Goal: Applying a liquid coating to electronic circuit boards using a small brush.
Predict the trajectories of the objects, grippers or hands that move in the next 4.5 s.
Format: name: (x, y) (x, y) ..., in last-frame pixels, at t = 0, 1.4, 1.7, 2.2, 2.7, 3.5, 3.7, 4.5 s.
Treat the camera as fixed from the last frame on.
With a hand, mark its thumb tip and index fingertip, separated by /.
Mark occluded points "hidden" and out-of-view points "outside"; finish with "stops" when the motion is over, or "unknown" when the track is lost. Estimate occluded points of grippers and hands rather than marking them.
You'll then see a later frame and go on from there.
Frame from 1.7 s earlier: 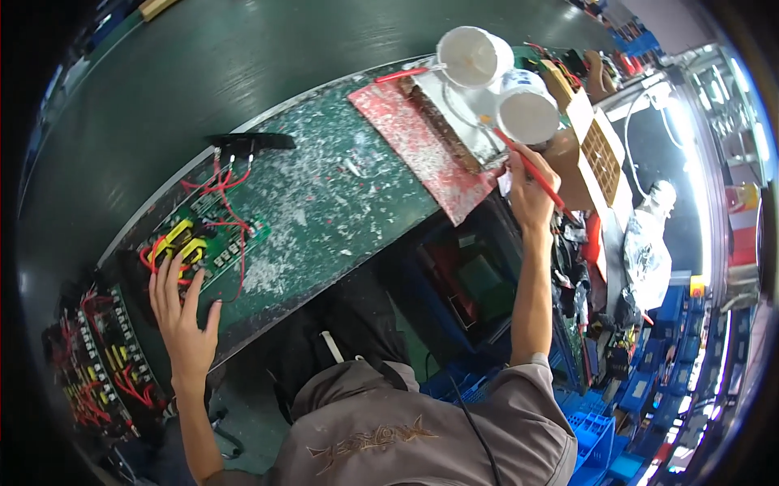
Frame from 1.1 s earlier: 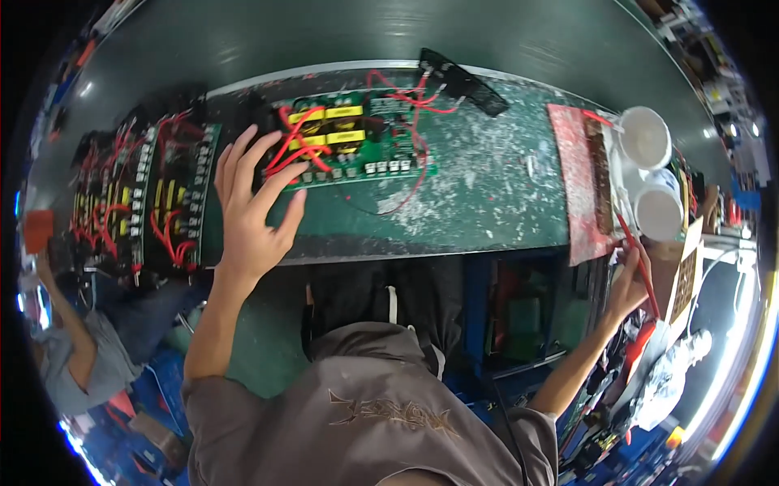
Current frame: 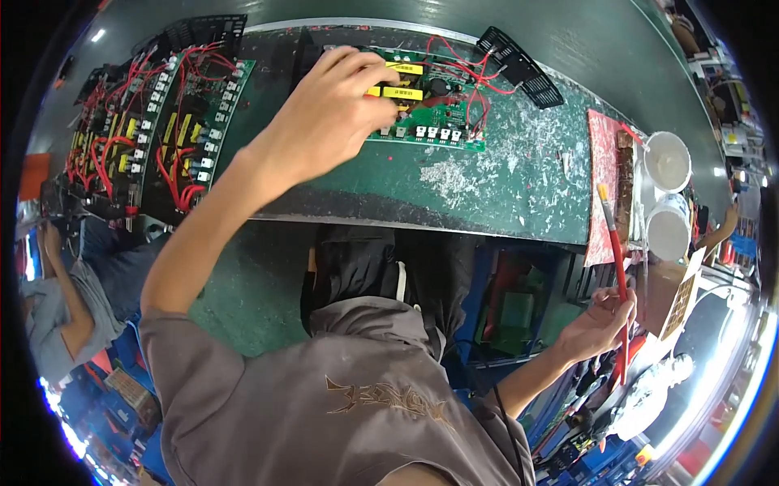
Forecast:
red-handled brush: (620, 270) (450, 202) (460, 203) (481, 206) (501, 204) (540, 197) (545, 186) (559, 189)
left hand: (377, 124)/(384, 108) (368, 48)/(358, 49) (369, 46)/(358, 49) (367, 45)/(352, 51) (371, 47)/(357, 48) (375, 49)/(358, 55) stops
right hand: (631, 305)/(627, 286) (434, 188)/(433, 164) (425, 187)/(424, 165) (454, 192)/(456, 171) (470, 186)/(472, 168) (513, 191)/(521, 173) (512, 182)/(517, 165) (529, 182)/(533, 166)

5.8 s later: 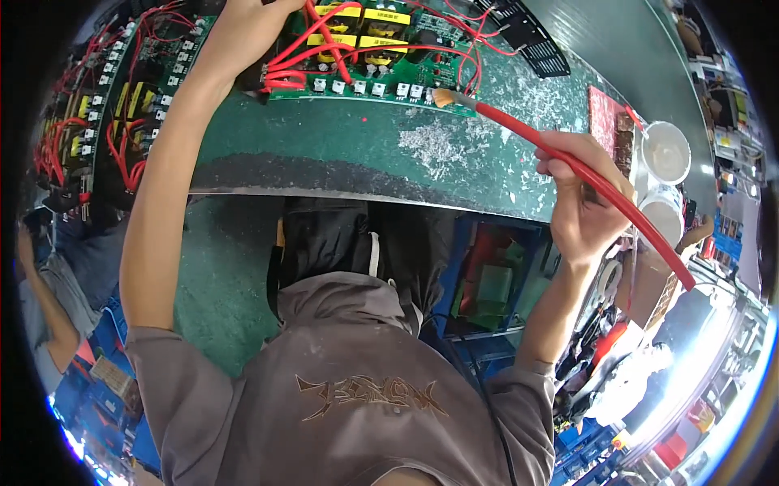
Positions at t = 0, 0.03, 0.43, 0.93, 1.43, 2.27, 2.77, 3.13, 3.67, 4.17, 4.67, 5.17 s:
red-handled brush: (577, 168) (579, 168) (575, 181) (475, 166) (616, 272) (641, 259) (643, 262) (652, 271) (426, 303) (445, 304) (490, 280) (508, 273)
green circuit board with red wires: (368, 49) (369, 48) (362, 46) (369, 49) (371, 50) (331, 111) (342, 118) (323, 138) (386, 102) (382, 106) (375, 104) (374, 105)
left hand: outside outside (292, 26)/outside (295, 27)/outside (281, 27)/outside (235, 151)/(186, 79) (244, 142)/(180, 74) (226, 169)/(165, 107) (286, 142)/(218, 57) (295, 140)/(227, 57) (282, 133)/(220, 56) (272, 127)/(214, 55)
right hand: (551, 154)/(549, 134) (548, 148)/(546, 131) (548, 157)/(550, 139) (414, 141)/(412, 120) (627, 310)/(627, 287) (642, 246)/(645, 240) (644, 247)/(647, 241) (647, 266)/(653, 259) (407, 359)/(450, 333) (425, 354)/(465, 328) (487, 347)/(515, 312) (508, 330)/(534, 287)

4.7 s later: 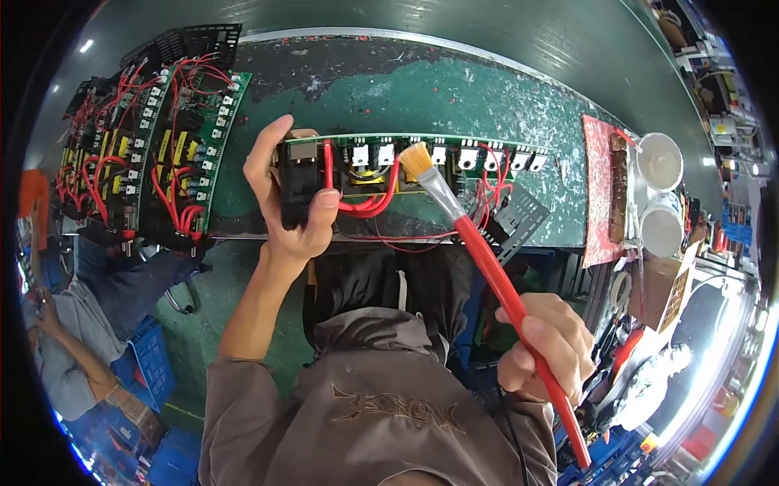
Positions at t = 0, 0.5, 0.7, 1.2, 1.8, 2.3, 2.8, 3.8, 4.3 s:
red-handled brush: (508, 295) (521, 290) (531, 307) (547, 313) (558, 294) (574, 290) (582, 273) (580, 284) (621, 272)
green circuit board with red wires: (411, 168) (405, 167) (403, 168) (400, 163) (388, 158) (379, 148) (367, 139) (370, 135) (357, 123)
left hand: (339, 192)/(276, 121) (330, 186)/(270, 119) (324, 185)/(265, 124) (315, 179)/(262, 119) (310, 171)/(258, 114) (302, 164)/(257, 105) (298, 149)/(253, 95) (304, 145)/(252, 91) (262, 134)/(282, 118)
right hand: (510, 345)/(527, 316) (525, 331)/(541, 298) (535, 343)/(549, 312) (562, 369)/(571, 333) (563, 335)/(576, 299) (575, 309)/(582, 283) (577, 287)/(589, 263) (577, 300)/(589, 273) (631, 311)/(631, 276)

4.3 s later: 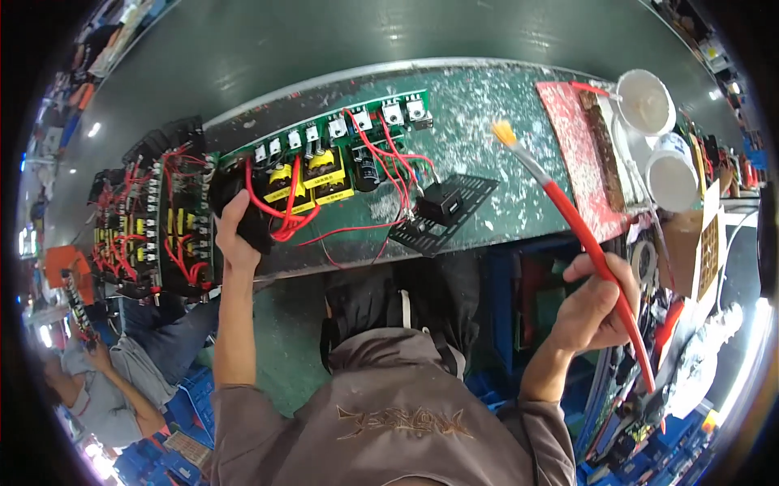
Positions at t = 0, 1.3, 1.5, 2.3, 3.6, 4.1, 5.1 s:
red-handled brush: (590, 243) (572, 123) (246, 215) (192, 357) (386, 295) (601, 274) (653, 255)
green circuit board with red wires: (323, 164) (279, 3) stops
green circuit board with red wires: (138, 225) (138, 225) (138, 225) (138, 225) (132, 232) (98, 179) (303, 187)
left hand: (230, 197)/(244, 181) (413, 60)/(411, 51) (499, 135)/(498, 122) (362, 138)/(351, 127) (113, 267)/(122, 263) (88, 242)/(85, 226) (194, 222)/(177, 179)
right hand: (612, 289)/(610, 245) (547, 234)/(558, 202) (276, 254)/(234, 252) (212, 360)/(188, 362) (408, 332)/(395, 315) (600, 283)/(603, 269) (652, 242)/(656, 233)

